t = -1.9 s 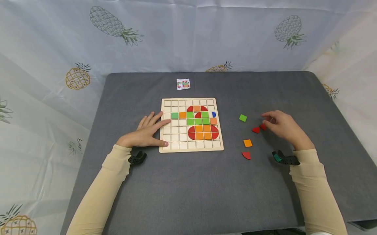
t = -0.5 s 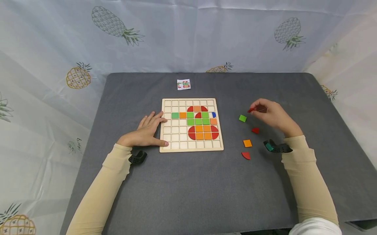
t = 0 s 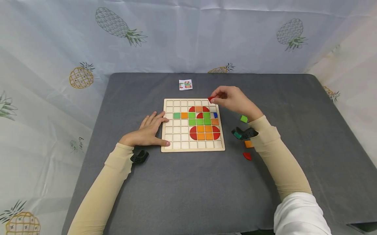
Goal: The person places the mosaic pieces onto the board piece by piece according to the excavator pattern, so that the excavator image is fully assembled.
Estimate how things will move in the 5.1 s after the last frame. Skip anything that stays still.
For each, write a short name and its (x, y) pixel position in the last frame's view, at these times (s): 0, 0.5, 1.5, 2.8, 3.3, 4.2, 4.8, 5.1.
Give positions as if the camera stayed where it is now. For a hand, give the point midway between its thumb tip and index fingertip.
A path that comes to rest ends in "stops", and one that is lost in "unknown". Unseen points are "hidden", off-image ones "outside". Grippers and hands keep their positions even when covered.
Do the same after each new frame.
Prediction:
red quarter-circle tile: (211, 99) (179, 104) (169, 115) stops
green square tile: (244, 119) (244, 119) (244, 119) (244, 119) (244, 119) (244, 118) (211, 102) (191, 104)
right hand: (212, 99) (180, 102) (168, 113) (207, 95) (236, 105) (243, 118) (209, 104) (190, 106)

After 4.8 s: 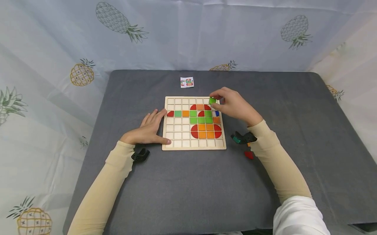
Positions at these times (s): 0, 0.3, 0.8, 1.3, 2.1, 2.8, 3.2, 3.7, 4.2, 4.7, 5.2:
green square tile: (213, 101) (193, 102) (176, 110) (170, 118) stops
orange square tile: (249, 145) (249, 145) (249, 145) (249, 145) (249, 145) (249, 145) (249, 145) (249, 145) (250, 144) (249, 139) (232, 118)
right hand: (211, 102) (191, 104) (173, 111) (168, 119) (165, 119) (192, 111) (228, 116) (245, 130) (248, 137) (249, 140) (231, 119)

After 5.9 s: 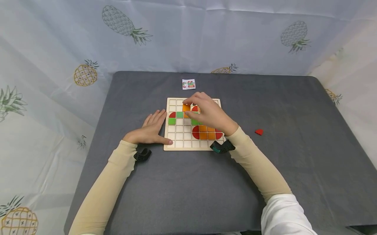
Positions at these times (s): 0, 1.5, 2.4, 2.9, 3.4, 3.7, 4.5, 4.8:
orange square tile: (186, 107) (171, 128) stops
red quarter-circle tile: (249, 156) (249, 156) (249, 156) (249, 156) (249, 156) (248, 156) (251, 131) (248, 130)
right hand: (185, 109) (168, 129) (183, 126) (220, 122) (245, 134) (245, 143) (248, 131) (246, 132)

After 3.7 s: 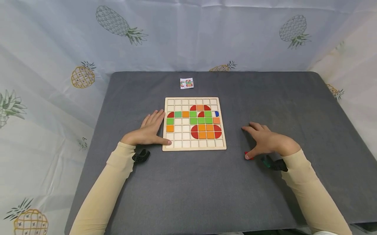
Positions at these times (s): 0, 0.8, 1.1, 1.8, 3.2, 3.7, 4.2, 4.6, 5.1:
red quarter-circle tile: (247, 155) (250, 129) (246, 128) (229, 111) (181, 106) (170, 115) (169, 131) (169, 136) (169, 136)
right hand: (244, 142) (247, 129) (245, 131) (227, 114) (181, 106) (171, 115) (169, 132) (169, 135) (168, 135)

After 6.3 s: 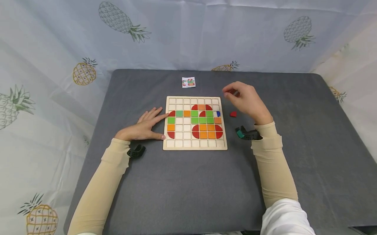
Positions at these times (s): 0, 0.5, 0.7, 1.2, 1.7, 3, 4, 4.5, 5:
red quarter-circle tile: (233, 114) (233, 114) (232, 114) (225, 105) (228, 102) (197, 104) (179, 130) (177, 140) (178, 135)
right hand: (224, 92) (235, 109) (234, 113) (227, 105) (227, 103) (199, 104) (179, 129) (177, 139) (179, 134)

